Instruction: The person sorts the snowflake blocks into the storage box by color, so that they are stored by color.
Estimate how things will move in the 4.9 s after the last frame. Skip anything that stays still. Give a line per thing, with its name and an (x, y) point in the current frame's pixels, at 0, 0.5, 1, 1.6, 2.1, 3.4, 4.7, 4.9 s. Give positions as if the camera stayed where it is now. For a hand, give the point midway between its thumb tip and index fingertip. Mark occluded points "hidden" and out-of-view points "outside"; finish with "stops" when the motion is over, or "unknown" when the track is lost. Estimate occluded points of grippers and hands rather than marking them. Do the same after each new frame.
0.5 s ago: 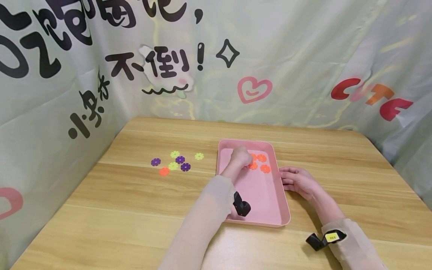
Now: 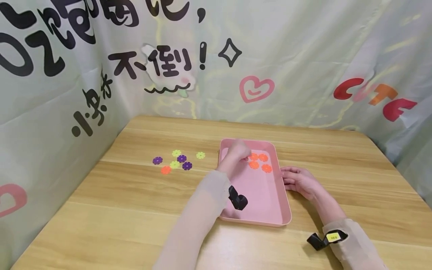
orange snowflake block: (166, 170) (166, 170) (166, 170) (166, 170) (166, 169) (173, 152) (241, 156) (241, 158)
left hand: (252, 155) (239, 140) (192, 141) (163, 160) (167, 168) (174, 150) (242, 154) (243, 156)

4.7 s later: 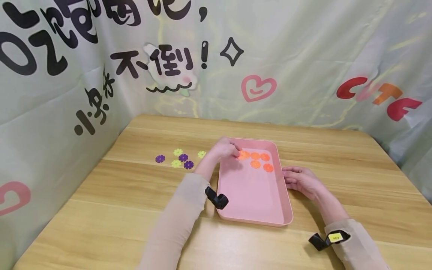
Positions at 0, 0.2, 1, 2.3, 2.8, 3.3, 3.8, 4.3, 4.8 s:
left hand: (244, 154) (245, 156) (243, 158) (239, 145) (210, 140) (191, 153) (192, 162) (193, 166) (195, 162)

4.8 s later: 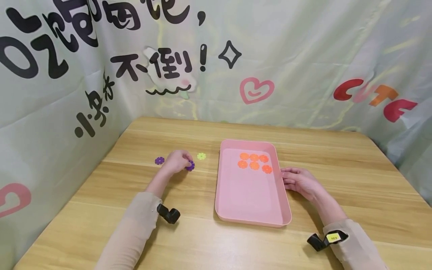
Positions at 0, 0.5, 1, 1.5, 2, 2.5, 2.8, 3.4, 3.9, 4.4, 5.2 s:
purple snowflake block: (190, 166) (205, 153) (244, 159) (263, 166) (268, 176) stops
left hand: (194, 164) (210, 150) (247, 157) (267, 165) (269, 173) (268, 174) (268, 173) (267, 169) (267, 171) (269, 166) (215, 142)

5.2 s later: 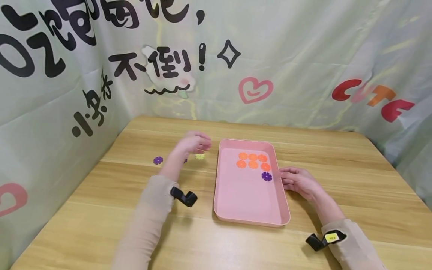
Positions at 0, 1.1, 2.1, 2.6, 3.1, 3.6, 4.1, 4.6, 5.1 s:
purple snowflake block: (185, 160) (184, 159) (194, 149) (225, 151) (246, 156) (254, 166) (254, 174) stops
left hand: (214, 142) (186, 158) (197, 146) (228, 149) (249, 154) (256, 165) (256, 171) stops

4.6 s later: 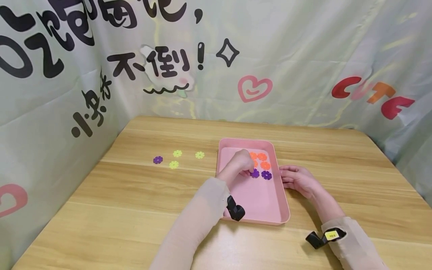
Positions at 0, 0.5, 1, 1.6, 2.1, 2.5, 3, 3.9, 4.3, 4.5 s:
purple snowflake block: (158, 160) (158, 160) (158, 160) (158, 160) (158, 160) (159, 159) (159, 159) (164, 153) (193, 147) (214, 147)
left hand: (255, 170) (253, 168) (251, 159) (198, 142) (157, 151) (160, 157) (162, 161) (166, 153) (196, 146) (216, 146)

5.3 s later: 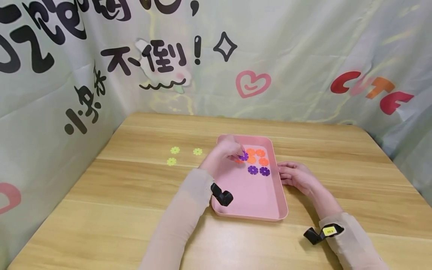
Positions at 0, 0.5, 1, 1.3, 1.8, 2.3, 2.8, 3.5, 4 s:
purple snowflake block: (244, 156) (240, 164) (240, 167) stops
left hand: (247, 154) (244, 162) (242, 165) (241, 164) (240, 156) (210, 138) (180, 138) (176, 148) (177, 151)

